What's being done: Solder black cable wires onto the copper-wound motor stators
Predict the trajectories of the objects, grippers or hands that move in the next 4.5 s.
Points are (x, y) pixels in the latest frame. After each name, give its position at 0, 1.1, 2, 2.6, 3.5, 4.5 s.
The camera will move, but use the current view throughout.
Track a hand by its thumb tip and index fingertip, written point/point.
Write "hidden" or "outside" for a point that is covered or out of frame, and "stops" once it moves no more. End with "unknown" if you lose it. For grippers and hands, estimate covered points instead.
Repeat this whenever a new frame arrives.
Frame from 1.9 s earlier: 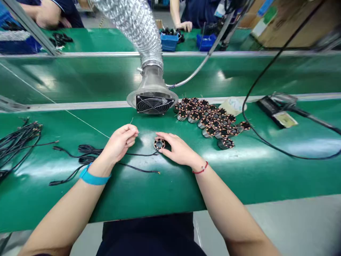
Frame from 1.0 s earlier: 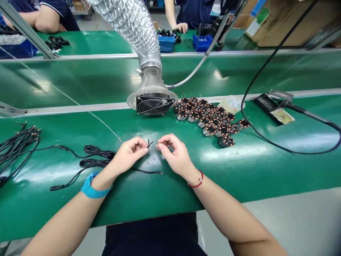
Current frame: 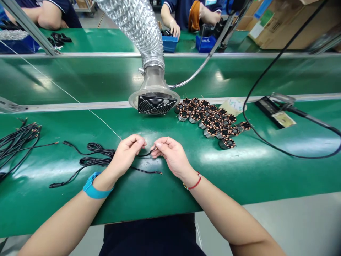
thin silver solder wire: (72, 97) (67, 105) (70, 98) (72, 103) (74, 94) (67, 107)
left hand: (144, 139)/(143, 146) (149, 149)/(150, 154) (151, 148)/(149, 152) (150, 147)/(148, 150) (148, 145)/(147, 149) (151, 148)/(148, 151)
right hand: (156, 143)/(156, 144) (155, 148)/(154, 154) (153, 147)/(156, 149) (155, 145)/(157, 148) (158, 142)/(158, 142) (162, 143)/(159, 141)

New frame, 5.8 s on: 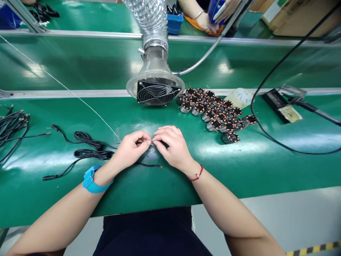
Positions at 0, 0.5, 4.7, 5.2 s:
thin silver solder wire: (69, 91) (69, 89) (94, 104) (81, 93)
right hand: (154, 140)/(153, 143) (165, 134)/(160, 130) (283, 109)/(264, 109) outside

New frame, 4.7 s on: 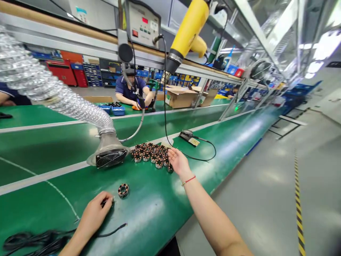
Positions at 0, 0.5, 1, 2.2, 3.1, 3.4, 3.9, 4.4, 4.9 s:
bundled black cable: (29, 240) hidden hidden (37, 224) (41, 222) (41, 223) (42, 221) (38, 224) (35, 226)
soldering iron: (197, 138) (197, 138) (199, 137) (137, 194) (135, 194) (133, 193) (132, 192) (131, 191) (123, 192)
thin silver solder wire: (49, 183) (35, 178) (20, 172) (34, 178) (48, 187) (49, 186) (50, 186) (44, 183) (37, 178)
right hand: (174, 145)/(170, 147) (206, 137)/(203, 138) (203, 133)/(201, 134) (128, 195)/(130, 191) (125, 196)/(128, 192) (126, 195)/(129, 191) (127, 193)/(130, 187) (126, 189)/(123, 179) (112, 193)/(108, 182)

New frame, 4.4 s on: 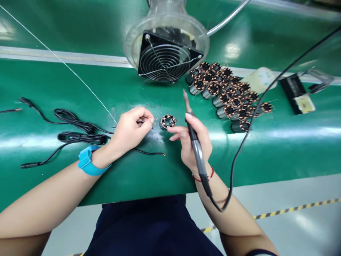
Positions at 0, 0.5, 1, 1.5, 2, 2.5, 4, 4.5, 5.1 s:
soldering iron: (196, 144) (174, 132) (181, 131) (171, 126) (207, 163) (203, 165) (198, 153) (172, 128) (176, 134)
thin silver solder wire: (64, 63) (39, 40) (45, 46) (52, 56) (67, 66) (77, 73) (71, 70) (59, 65) (57, 38)
left hand: (150, 121)/(152, 123) (150, 122)/(150, 125) (153, 129)/(154, 133) (149, 125)/(150, 127) (149, 125)/(150, 128) (149, 124)/(150, 128) (148, 124)/(150, 127) (149, 120)/(150, 123) (152, 126)/(157, 128)
right hand: (182, 133)/(184, 116) (160, 126)/(158, 108) (164, 130)/(165, 108) (159, 122)/(157, 103) (187, 148)/(192, 136) (178, 152)/(181, 142) (177, 140)/(178, 119) (164, 123)/(159, 104) (161, 130)/(163, 109)

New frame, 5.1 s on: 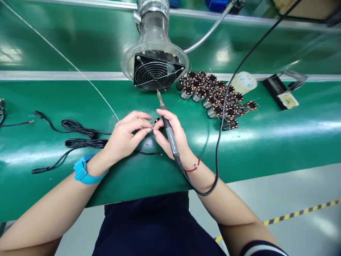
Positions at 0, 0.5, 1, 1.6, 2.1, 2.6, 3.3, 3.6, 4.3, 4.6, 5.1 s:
copper-wound motor stator: (158, 123) (158, 123) (159, 124) (159, 125) (159, 125) (159, 125) (159, 125) (157, 126) (159, 126) (159, 131) (159, 133)
bundled black cable: (79, 128) (78, 128) (80, 129) (81, 128) (84, 128) (84, 129) (83, 129) (82, 128) (81, 128) (82, 129) (89, 128)
soldering iron: (169, 133) (170, 134) (171, 133) (186, 148) (195, 161) (194, 160) (190, 150) (167, 132) (164, 130) (165, 133) (167, 134)
thin silver solder wire: (72, 65) (68, 66) (69, 83) (73, 93) (82, 105) (84, 107) (81, 106) (76, 102) (64, 73) (68, 75) (74, 87)
left hand: (148, 127)/(152, 129) (148, 129)/(152, 131) (148, 129)/(150, 132) (147, 130)/(149, 133) (145, 132)/(148, 134) (144, 132)/(148, 135) (145, 132)/(148, 135) (145, 131)/(148, 133) (147, 126)/(144, 130) (150, 127)/(148, 130) (156, 128)/(152, 130)
right hand: (156, 130)/(155, 112) (157, 130)/(155, 113) (159, 129)/(154, 114) (172, 135)/(171, 117) (174, 151)/(173, 145) (172, 150)/(172, 144) (172, 143)/(174, 124) (157, 131)/(150, 118) (158, 131)/(151, 115) (160, 136)/(152, 120) (161, 134)/(153, 120)

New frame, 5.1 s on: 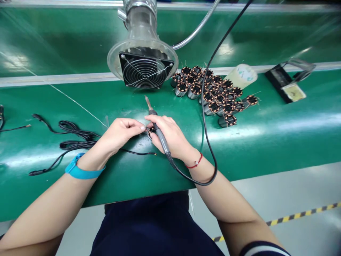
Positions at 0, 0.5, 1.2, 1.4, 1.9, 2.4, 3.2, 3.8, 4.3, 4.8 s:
copper-wound motor stator: (152, 132) (151, 129) (146, 126) (128, 110) (119, 102) stops
bundled black cable: (78, 130) (76, 131) (70, 130) (69, 129) (69, 130) (72, 131) stops
soldering iron: (159, 134) (157, 132) (160, 131) (172, 127) (172, 128) (168, 132) (259, 133) (177, 133) (161, 136) (161, 137)
thin silver solder wire: (59, 90) (51, 88) (21, 65) outside (7, 54) outside (63, 94) (23, 84) (64, 40) (43, 91)
copper-wound motor stator: hidden hidden hidden hidden hidden hidden hidden (167, 131) (152, 135) (152, 136)
left hand: (147, 128)/(144, 130) (145, 129)/(142, 133) (134, 117)/(136, 121) (111, 102)/(113, 104) (105, 105)/(107, 106) (136, 122)/(134, 122) (146, 139)/(146, 142) (144, 134)/(142, 133) (139, 133)/(139, 137) (140, 122)/(136, 126)
right hand: (154, 134)/(144, 120) (150, 134)/(142, 118) (151, 126)/(147, 111) (162, 121)/(160, 106) (163, 122)/(157, 108) (155, 126)/(150, 111) (244, 127)/(242, 111) (169, 131)/(166, 122) (157, 141)/(146, 129) (154, 142)/(147, 129)

